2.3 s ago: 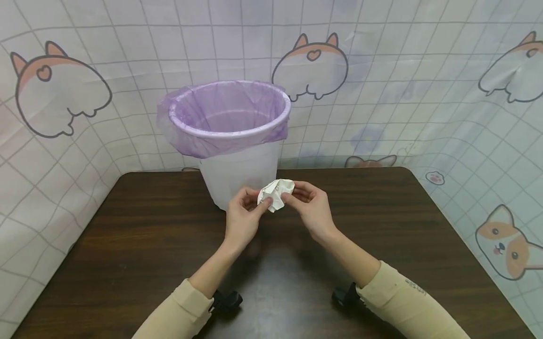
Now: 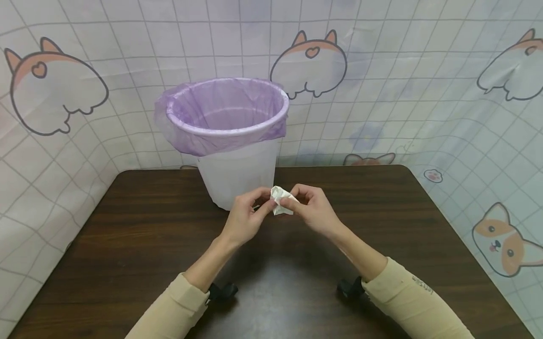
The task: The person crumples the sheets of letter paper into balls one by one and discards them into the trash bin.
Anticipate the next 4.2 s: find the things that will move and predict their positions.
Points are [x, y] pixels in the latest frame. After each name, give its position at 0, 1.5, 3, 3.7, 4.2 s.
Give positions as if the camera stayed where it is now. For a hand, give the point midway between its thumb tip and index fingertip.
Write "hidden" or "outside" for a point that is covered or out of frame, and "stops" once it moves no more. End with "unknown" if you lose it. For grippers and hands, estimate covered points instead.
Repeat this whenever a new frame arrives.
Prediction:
crumpled white paper: [283, 200] [283, 192] [305, 130] [250, 103] hidden
left hand: [278, 198] [266, 184] [177, 116] stops
right hand: [284, 203] [286, 187] [306, 130] [255, 95] [277, 99]

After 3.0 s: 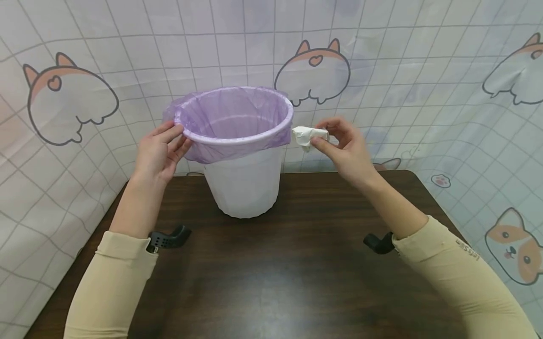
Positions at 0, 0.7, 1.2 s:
crumpled white paper: [309, 137] [255, 110] hidden
right hand: [310, 137] [260, 103] [281, 106]

